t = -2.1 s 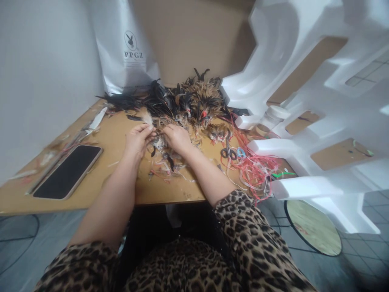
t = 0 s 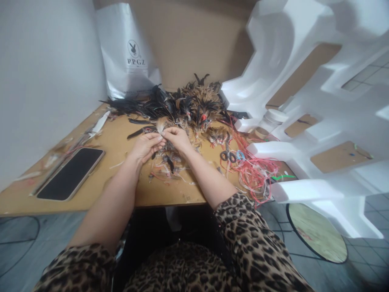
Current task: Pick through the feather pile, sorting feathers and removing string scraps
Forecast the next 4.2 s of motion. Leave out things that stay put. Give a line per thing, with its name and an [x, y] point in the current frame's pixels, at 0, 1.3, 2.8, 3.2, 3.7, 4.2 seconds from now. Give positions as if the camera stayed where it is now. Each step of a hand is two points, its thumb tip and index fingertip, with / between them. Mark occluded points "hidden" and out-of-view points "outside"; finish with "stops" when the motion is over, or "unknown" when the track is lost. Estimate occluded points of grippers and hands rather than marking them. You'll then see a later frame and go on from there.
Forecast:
bunch of tan feathers: [160, 127] [152, 124] [160, 127] [151, 128] stops
left hand: [163, 139]/[162, 138] [159, 134]/[157, 135] [164, 138]/[165, 138] [157, 133]/[156, 134] stops
right hand: [162, 133]/[162, 134] [179, 135]/[179, 138] [162, 132]/[165, 133] [174, 128]/[174, 128] [180, 140]/[174, 137] [177, 125]/[183, 129]

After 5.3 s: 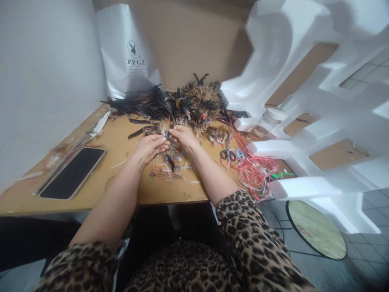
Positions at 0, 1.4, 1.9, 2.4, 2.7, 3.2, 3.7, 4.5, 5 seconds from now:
bunch of tan feathers: [165, 128] [155, 125] [163, 125] [151, 125] [152, 126] [152, 127] [154, 126] [153, 126] [159, 125]
left hand: [166, 139]/[166, 139] [160, 135]/[159, 135] [167, 138]/[166, 139] [157, 132]/[156, 134] [158, 133]/[158, 135] [160, 134]/[158, 135] [161, 135]/[160, 136] [160, 136]/[159, 136] [165, 137]/[164, 139]
right hand: [167, 129]/[174, 135] [161, 137]/[163, 136] [162, 132]/[166, 133] [179, 130]/[181, 133] [177, 141]/[180, 143] [178, 132]/[179, 135] [172, 135]/[172, 131] [171, 135]/[169, 136] [169, 137]/[169, 139]

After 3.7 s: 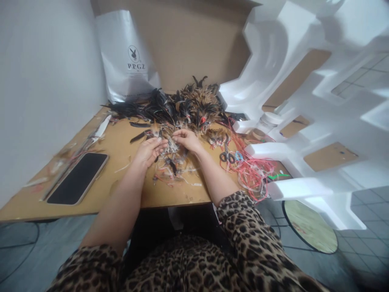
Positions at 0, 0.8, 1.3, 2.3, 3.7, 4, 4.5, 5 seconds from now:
bunch of tan feathers: [156, 131] [155, 131] [161, 130] [163, 131] [157, 131] [158, 132] [164, 132] [165, 132]
left hand: [162, 140]/[161, 141] [162, 141]/[161, 141] [167, 142]/[166, 143] [167, 142]/[166, 142] [162, 139]/[161, 140] [164, 140]/[163, 141] [168, 143]/[167, 143] [170, 145]/[168, 145]
right hand: [174, 139]/[174, 135] [172, 140]/[170, 140] [171, 141]/[171, 143] [167, 138]/[169, 140] [174, 137]/[176, 141] [173, 135]/[176, 138] [167, 140]/[170, 141] [168, 140]/[171, 142]

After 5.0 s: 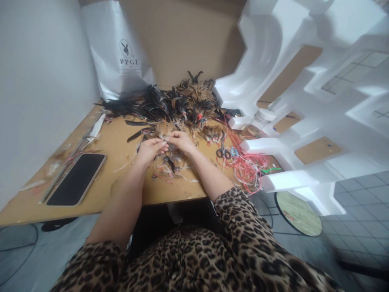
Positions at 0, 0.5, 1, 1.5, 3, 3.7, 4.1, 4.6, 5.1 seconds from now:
bunch of tan feathers: [162, 131] [154, 129] [154, 129] [156, 131] [163, 131] [153, 129] [153, 129] [160, 131] [163, 132]
left hand: [167, 144]/[166, 143] [161, 138]/[160, 140] [160, 138]/[159, 139] [160, 140]/[159, 140] [166, 144]/[166, 143] [157, 138]/[158, 139] [158, 138]/[157, 139] [163, 140]/[161, 141] [166, 143]/[165, 143]
right hand: [165, 139]/[168, 140] [172, 135]/[172, 137] [170, 142]/[171, 143] [170, 135]/[175, 138] [166, 140]/[168, 140] [167, 147]/[171, 148] [167, 138]/[170, 142] [164, 139]/[165, 140] [164, 140]/[167, 140]

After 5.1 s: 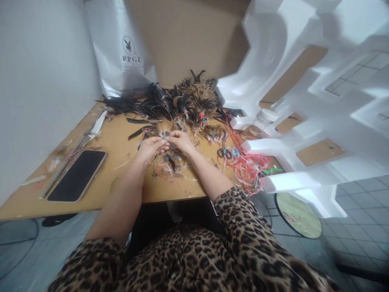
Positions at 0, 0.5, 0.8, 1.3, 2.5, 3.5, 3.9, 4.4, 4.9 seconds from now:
bunch of tan feathers: [164, 130] [152, 129] [153, 129] [159, 130] stops
left hand: [167, 141]/[166, 142] [156, 135]/[156, 137] [157, 135]/[157, 137] [163, 139]/[161, 139] stops

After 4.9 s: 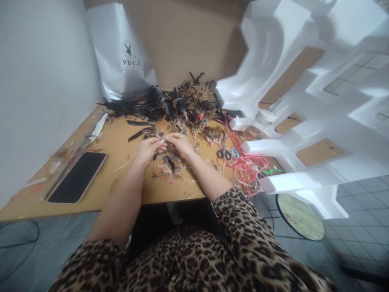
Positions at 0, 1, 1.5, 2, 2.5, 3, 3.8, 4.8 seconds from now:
bunch of tan feathers: [160, 132] [150, 132] [151, 132] [158, 131] [159, 132] [161, 131] [161, 130] [161, 127]
right hand: [165, 137]/[166, 138] [169, 138]/[171, 140] [165, 141]/[166, 142] [163, 144]/[167, 146] [166, 137]/[169, 138] stops

